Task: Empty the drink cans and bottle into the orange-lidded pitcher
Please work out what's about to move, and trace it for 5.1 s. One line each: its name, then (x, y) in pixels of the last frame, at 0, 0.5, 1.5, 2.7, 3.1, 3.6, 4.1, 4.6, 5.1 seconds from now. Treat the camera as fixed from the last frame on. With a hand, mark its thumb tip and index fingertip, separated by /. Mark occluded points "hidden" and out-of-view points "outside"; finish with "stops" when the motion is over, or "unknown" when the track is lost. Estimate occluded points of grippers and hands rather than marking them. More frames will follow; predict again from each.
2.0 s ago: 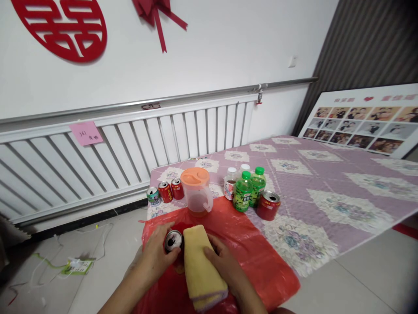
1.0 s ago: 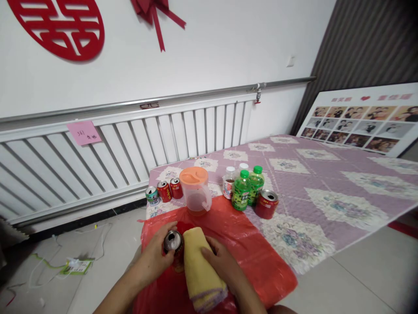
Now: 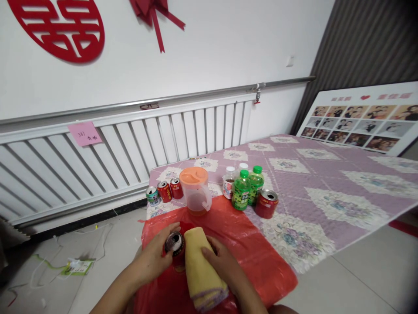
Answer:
left hand: (169, 253)/(179, 224) (174, 247)/(176, 223) (170, 252)/(178, 224) (177, 249)/(177, 223) (171, 256)/(183, 228) (175, 250)/(178, 224) (174, 256)/(180, 225) (171, 256)/(182, 228) (176, 251)/(177, 225)

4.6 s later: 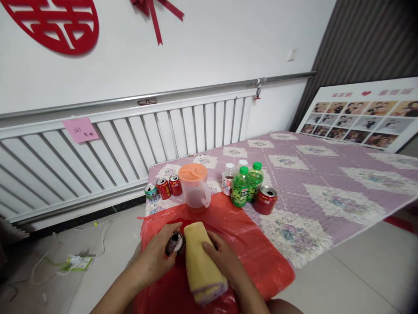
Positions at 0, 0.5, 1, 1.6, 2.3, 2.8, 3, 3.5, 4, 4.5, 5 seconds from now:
left hand: (170, 252)/(181, 225) (175, 247)/(176, 221) (168, 255)/(181, 224) (169, 253)/(181, 223) (170, 250)/(178, 223) (169, 255)/(181, 224) (171, 256)/(180, 224) (172, 249)/(179, 222) (175, 249)/(176, 220) (169, 251)/(179, 223) (174, 246)/(174, 219)

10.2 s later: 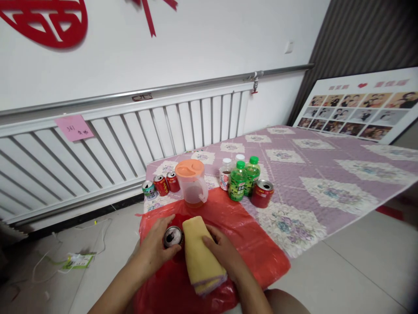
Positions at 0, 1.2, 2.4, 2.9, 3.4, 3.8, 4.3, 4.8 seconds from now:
red drink can with dark rim: (174, 238) (174, 241) (176, 241) (175, 241) (174, 241) (173, 241) (199, 225) (239, 212)
folded yellow towel: (203, 256) (203, 258) (228, 257) (228, 260) (230, 265) stops
left hand: (174, 244)/(175, 216) (168, 248)/(178, 220) (175, 247)/(181, 222) (174, 249)/(177, 220) (173, 253)/(176, 220) (173, 250)/(174, 219) (201, 233)/(198, 200) (243, 220)/(236, 188)
right hand: (202, 237)/(198, 225) (201, 238)/(198, 227) (228, 237)/(224, 228) (231, 238)/(230, 227) (233, 232)/(234, 223) (234, 232)/(234, 223) (241, 231)/(240, 223) (246, 231)/(257, 212)

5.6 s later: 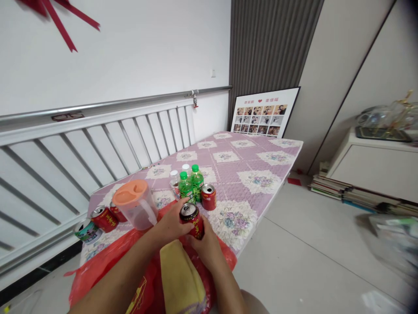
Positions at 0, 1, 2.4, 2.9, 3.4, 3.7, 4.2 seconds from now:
red drink can with dark rim: (192, 220) (197, 209) hidden (196, 203) stops
left hand: (190, 224)/(190, 198) (204, 217)/(194, 204) unknown
right hand: (189, 234)/(196, 211) (207, 225)/(216, 211) (205, 228)/(205, 217) (200, 229)/(199, 221) (194, 234)/(193, 230) (191, 237)/(192, 232) (190, 242)/(195, 237)

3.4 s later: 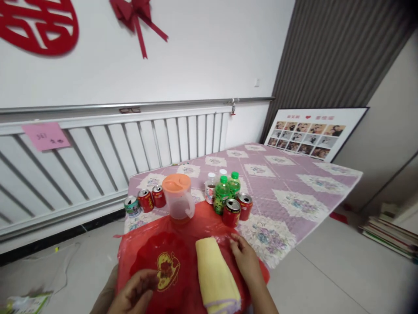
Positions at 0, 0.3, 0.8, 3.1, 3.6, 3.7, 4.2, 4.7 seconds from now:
right hand: (231, 240)/(228, 236) (229, 241)/(227, 238) (227, 246)/(228, 243) (91, 201)/(97, 201) (145, 188)/(147, 179) (146, 188)/(149, 181) (148, 193)/(151, 186) (148, 195)/(149, 186)

